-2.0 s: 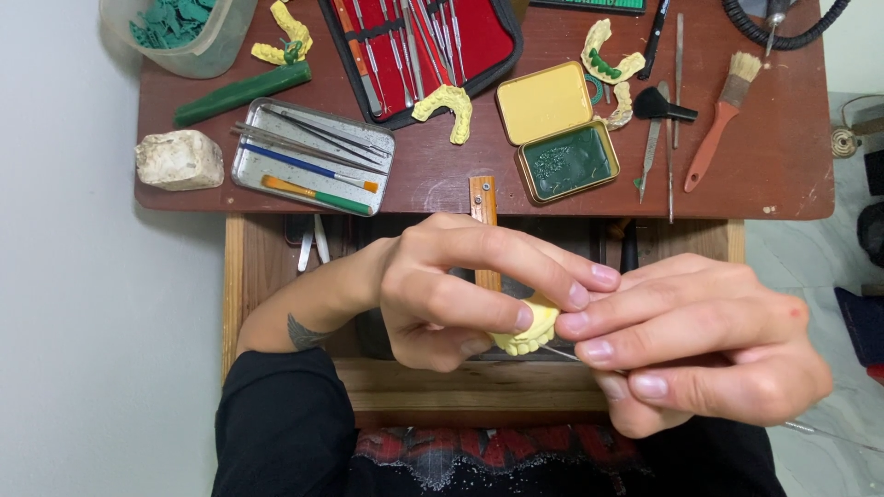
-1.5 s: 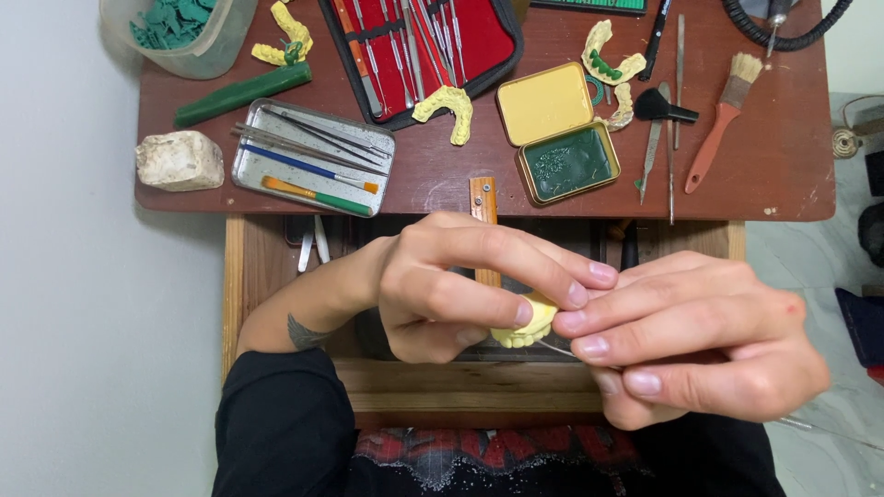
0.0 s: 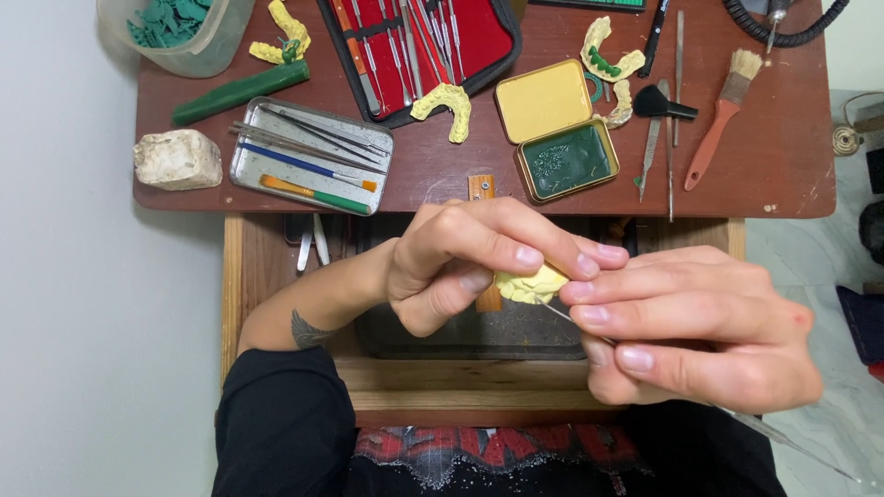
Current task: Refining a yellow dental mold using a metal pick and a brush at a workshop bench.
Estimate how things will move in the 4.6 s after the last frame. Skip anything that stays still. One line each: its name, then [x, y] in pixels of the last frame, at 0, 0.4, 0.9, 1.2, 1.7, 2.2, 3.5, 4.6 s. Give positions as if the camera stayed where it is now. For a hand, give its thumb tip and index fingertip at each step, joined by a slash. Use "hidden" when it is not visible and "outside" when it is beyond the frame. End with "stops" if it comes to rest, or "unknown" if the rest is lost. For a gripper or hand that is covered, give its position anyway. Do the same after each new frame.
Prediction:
yellow dental mold: [530, 284] [529, 288] [544, 303] [545, 303] [544, 300] [544, 296] [543, 290] [540, 263]
double-ended metal pick: [698, 393] [703, 387] [719, 392] [719, 387] [716, 383] [721, 377] [724, 354] [677, 385]
left hand: [471, 275]/[528, 266] [476, 280]/[528, 271] [495, 294]/[544, 282] [505, 289]/[551, 286] [510, 285]/[552, 276] [512, 282]/[554, 274] [507, 280]/[557, 262] [540, 275]/[499, 225]
right hand: [567, 326]/[625, 354] [590, 374]/[631, 358] [619, 371]/[661, 367] [613, 367]/[649, 364] [607, 349]/[646, 359] [598, 336]/[648, 350] [610, 328]/[668, 326] [594, 370]/[647, 348]

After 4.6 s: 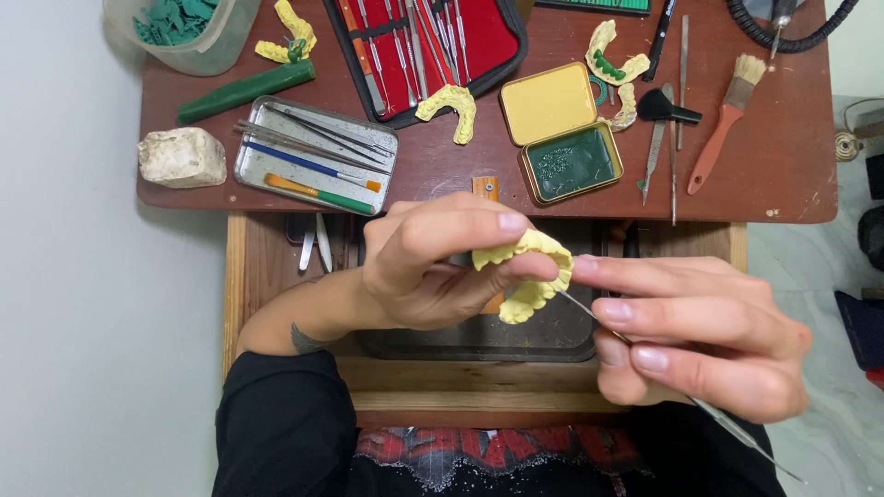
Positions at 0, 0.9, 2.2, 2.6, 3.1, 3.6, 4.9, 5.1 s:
yellow dental mold: [547, 265] [559, 284] [561, 286] [548, 274] [543, 271] [543, 282] [535, 255] [543, 224]
double-ended metal pick: [682, 388] [713, 374] [712, 371] [731, 356] [727, 349] [728, 359] [739, 333] [846, 196]
left hand: [546, 277]/[506, 227] [559, 292]/[525, 260] [552, 307]/[522, 273] [536, 279]/[510, 241] [529, 284]/[509, 240] [524, 286]/[512, 258] [517, 259]/[503, 228] [532, 234]/[526, 179]
right hand: [599, 372]/[652, 351] [627, 333]/[670, 337] [616, 326]/[666, 333] [656, 332]/[703, 327] [639, 323]/[698, 319] [625, 333]/[675, 332] [676, 315]/[729, 308] outside/[820, 110]

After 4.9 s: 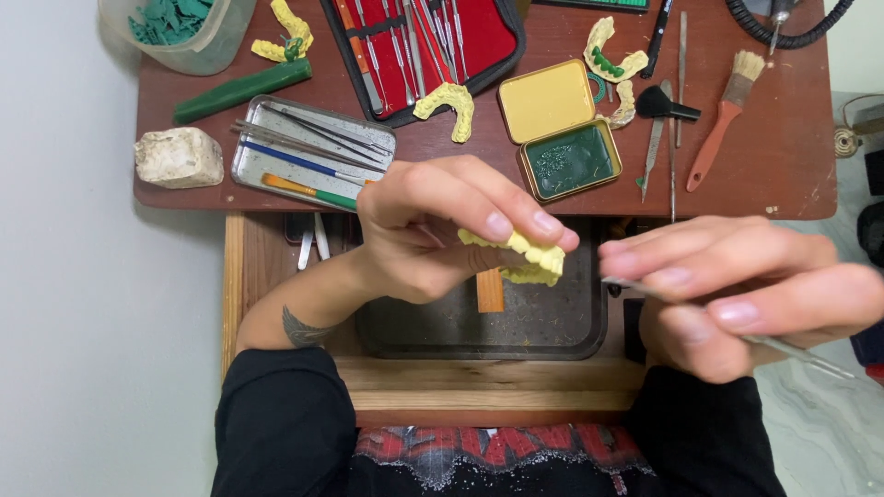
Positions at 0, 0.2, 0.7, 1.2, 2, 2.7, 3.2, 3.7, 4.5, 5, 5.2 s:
yellow dental mold: [535, 255] [543, 224] [521, 127] [518, 155] [536, 147] [544, 168] [541, 192] [516, 211] [544, 256] [559, 314] [553, 246]
double-ended metal pick: [740, 333] [848, 193] [784, 84] [833, 136] [685, 316] [649, 379] [773, 301] [744, 94] [702, 316] [746, 353] [791, 304]
small black fluffy brush: [666, 105] [666, 105] [666, 106] [649, 110] [569, 194] [507, 272] [681, 126] [687, 60] [697, 97] stops
left hand: [517, 260]/[502, 229] [531, 234]/[525, 179] [504, 118]/[529, 60] [522, 136]/[574, 105] [534, 149]/[584, 136] [542, 154]/[577, 133] [542, 175]/[592, 159] [493, 104]/[580, 204] [497, 202]/[609, 182] [543, 342]/[561, 289] [527, 249]/[548, 227]
right hand: [677, 315]/[730, 308] outside/[822, 107] [688, 118]/[746, 96] [678, 124]/[790, 133] [574, 241]/[658, 269] [525, 303]/[607, 341] [680, 159]/[771, 272] [704, 78]/[777, 65] [556, 275]/[658, 294] [565, 390]/[693, 335] [880, 310]/[750, 251]

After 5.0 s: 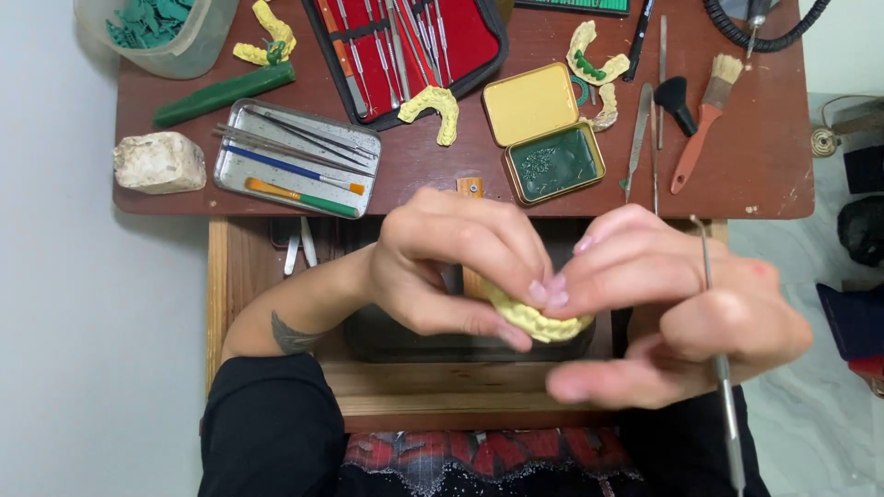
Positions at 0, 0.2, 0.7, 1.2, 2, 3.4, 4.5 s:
yellow dental mold: [539, 320] [530, 253] [519, 265] [512, 268] [519, 290] [526, 295] [525, 297]
double-ended metal pick: [720, 356] [760, 308] [825, 299] [773, 299] [662, 374] [689, 351] [690, 348]
left hand: [523, 349]/[539, 296] [505, 256]/[526, 234] [505, 285]/[530, 241] [495, 283]/[533, 243] [494, 288]/[545, 252] [501, 306]/[563, 262] [503, 306]/[562, 266]
right hand: [546, 396]/[669, 339] [842, 314]/[721, 256] [802, 344]/[767, 290] [761, 329]/[717, 294] [597, 358]/[633, 357] [601, 347]/[640, 347] [600, 350]/[637, 347]

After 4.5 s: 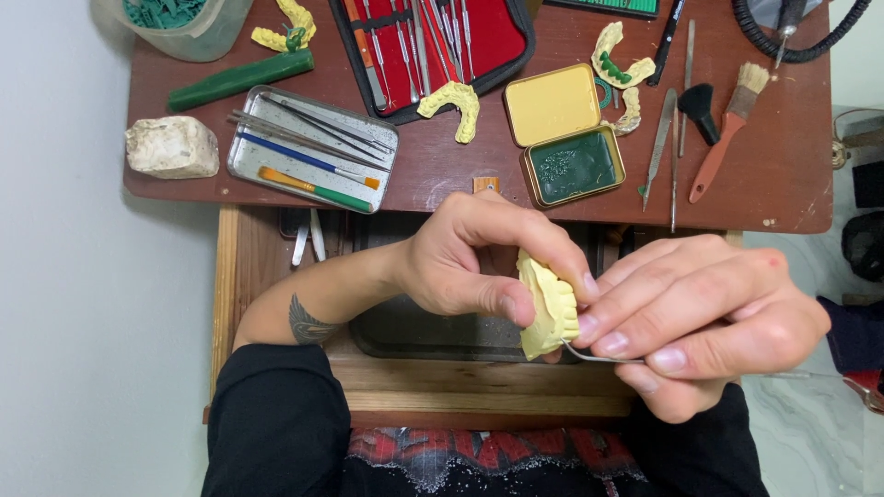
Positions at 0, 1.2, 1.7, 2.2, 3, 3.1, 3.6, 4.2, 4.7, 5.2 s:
yellow dental mold: [548, 306] [549, 311] [547, 309] [542, 309] [541, 308] [542, 308] [532, 311] [528, 301] stops
double-ended metal pick: [718, 369] [724, 371] [727, 370] [724, 370] [731, 366] [734, 365] [735, 400] [731, 398] [724, 402] [716, 415]
left hand: [527, 316]/[586, 276] [525, 327]/[587, 290] [524, 328]/[585, 291] [521, 334]/[580, 293] [521, 336]/[579, 295] [523, 336]/[581, 295] [529, 358]/[567, 297] [533, 354]/[562, 289] stops
right hand: [623, 364]/[662, 364] [627, 367]/[667, 364] [634, 364]/[664, 362] [625, 366]/[661, 364] [628, 357]/[669, 356] [634, 355]/[671, 354] [660, 377]/[685, 374] [639, 357]/[672, 361] [638, 363]/[676, 366] [632, 368]/[669, 368]

